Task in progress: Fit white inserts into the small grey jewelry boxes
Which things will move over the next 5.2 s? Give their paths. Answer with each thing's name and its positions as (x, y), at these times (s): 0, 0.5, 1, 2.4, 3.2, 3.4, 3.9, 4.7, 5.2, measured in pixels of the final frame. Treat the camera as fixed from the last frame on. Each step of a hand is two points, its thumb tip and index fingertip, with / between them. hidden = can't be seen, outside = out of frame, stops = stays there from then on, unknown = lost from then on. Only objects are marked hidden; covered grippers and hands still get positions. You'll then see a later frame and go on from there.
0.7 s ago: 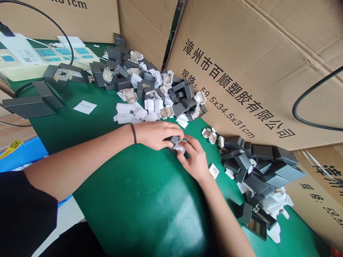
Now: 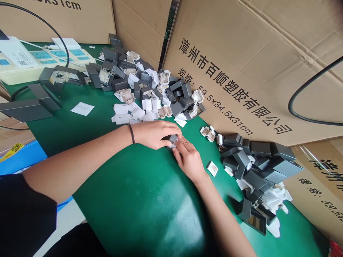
small grey jewelry box: (173, 140) (172, 139) (178, 142) (185, 139) (183, 139) (182, 139) (184, 141) (182, 142) (185, 143)
white folded box insert: (174, 145) (180, 145) (185, 146) (191, 146) (191, 141) stops
left hand: (170, 143)/(180, 141) (171, 144)/(182, 139) (175, 145)/(186, 144) (181, 145)/(189, 146) (180, 146)/(186, 145) (180, 147)/(185, 147) (181, 148)/(188, 146) (181, 150)/(188, 149) (180, 148)/(190, 147)
right hand: (175, 150)/(171, 141) (166, 156)/(172, 139) (192, 139)/(188, 135) (185, 143)/(187, 133) (190, 141)/(191, 131) (189, 140)/(191, 131) (193, 141)/(192, 136) (192, 140)/(193, 134) (189, 144)/(188, 137)

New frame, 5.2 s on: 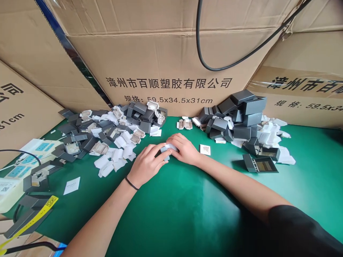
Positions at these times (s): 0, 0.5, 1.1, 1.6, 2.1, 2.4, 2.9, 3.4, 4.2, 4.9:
small grey jewelry box: (166, 152) (166, 153) (163, 151) (163, 147) (161, 147) (160, 147) (168, 155) (166, 156) (190, 127) (246, 156)
left hand: (164, 160)/(171, 153) (165, 160)/(172, 153) (165, 159)/(168, 156) (166, 158)/(167, 155) (164, 155)/(166, 151) (164, 151)/(160, 135) (170, 160)/(168, 144) (171, 168)/(168, 144) (202, 137)/(192, 119) (267, 142)/(268, 125)
right hand: (169, 151)/(165, 146) (170, 148)/(167, 148) (170, 144)/(167, 140) (171, 148)/(166, 142) (172, 146)/(168, 142) (171, 147)/(168, 142) (169, 150)/(168, 152) (171, 154)/(172, 156) (192, 138)/(191, 133) unknown

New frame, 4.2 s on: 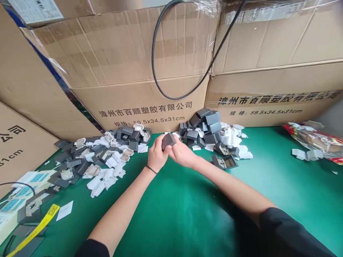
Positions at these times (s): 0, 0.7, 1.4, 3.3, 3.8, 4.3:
small grey jewelry box: (168, 141) (220, 159) stops
left hand: (170, 148)/(166, 136) (224, 145)/(223, 132) (119, 167)/(119, 158) unknown

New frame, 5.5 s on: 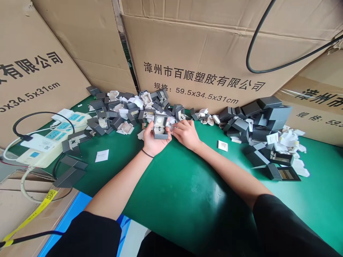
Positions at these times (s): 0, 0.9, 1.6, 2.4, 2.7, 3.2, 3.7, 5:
small grey jewelry box: (160, 126) (206, 127) (205, 132) (202, 133) stops
white folded box insert: (174, 131) (214, 127) (204, 130) (200, 134) (198, 132) stops
left hand: (153, 122)/(168, 119) (198, 121)/(210, 124) (202, 122)/(210, 128) (193, 120)/(207, 124) (191, 120)/(206, 125) (189, 121)/(204, 124) (191, 122)/(204, 124) (195, 121)/(207, 124)
right hand: (173, 131)/(173, 133) (215, 126)/(213, 133) (205, 136)/(202, 137) (202, 138)/(199, 139) (204, 138)/(197, 138) (210, 135)/(200, 131) (204, 138)/(195, 136) (209, 134)/(199, 129)

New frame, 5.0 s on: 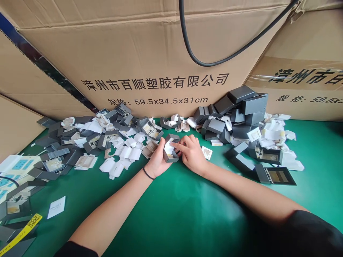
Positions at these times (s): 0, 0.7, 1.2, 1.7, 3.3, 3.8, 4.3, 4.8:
small grey jewelry box: (171, 148) (171, 150) (174, 150) (175, 150) (170, 156) (171, 155) (164, 148) (171, 150)
white folded box insert: (170, 147) (169, 148) (172, 149) (173, 149) (168, 154) (170, 153) (164, 149) (169, 150)
left hand: (163, 137)/(177, 137) (162, 136)/(176, 137) (165, 139)/(177, 138) (165, 138)/(176, 137) (165, 139)/(177, 147) (166, 140)/(178, 145) (156, 139)/(169, 141) (159, 138)/(175, 138)
right hand: (182, 148)/(170, 144) (177, 154)/(171, 152) (175, 150)/(175, 150) (176, 148)/(175, 148) unknown

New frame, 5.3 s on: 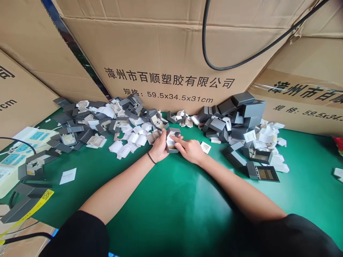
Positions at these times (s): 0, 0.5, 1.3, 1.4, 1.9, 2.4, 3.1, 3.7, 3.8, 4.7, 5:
small grey jewelry box: (173, 141) (175, 142) (100, 141) (98, 139) (100, 140) (157, 146) (177, 145) (178, 146) (179, 145) (173, 154) (169, 152)
white folded box insert: (171, 141) (173, 142) (132, 140) hidden hidden hidden hidden hidden hidden hidden hidden
white folded box insert: hidden hidden hidden hidden (130, 139) (173, 138) (176, 145) (177, 145) (177, 145) (173, 154) (170, 154)
white insert with beige backing: hidden hidden hidden hidden hidden hidden (188, 121) (188, 121) (188, 121) (188, 121) (182, 116)
left hand: (165, 129)/(178, 131) (166, 129)/(179, 134) (99, 133)/(100, 129) (91, 133)/(96, 129) (88, 133)/(98, 130) (157, 135)/(163, 135) (172, 135)/(177, 135) (174, 135)/(178, 136) (175, 135)/(179, 137) (179, 145)/(181, 142) (175, 143)/(179, 144)
right hand: (176, 145)/(174, 136) (178, 143)/(175, 138) (127, 135)/(130, 137) (123, 136)/(128, 137) (133, 146)/(131, 136) (172, 142)/(174, 138) (184, 141)/(179, 139) (183, 138)/(177, 138) (183, 137)/(179, 137) (185, 133)/(178, 129) (177, 116)/(175, 113)

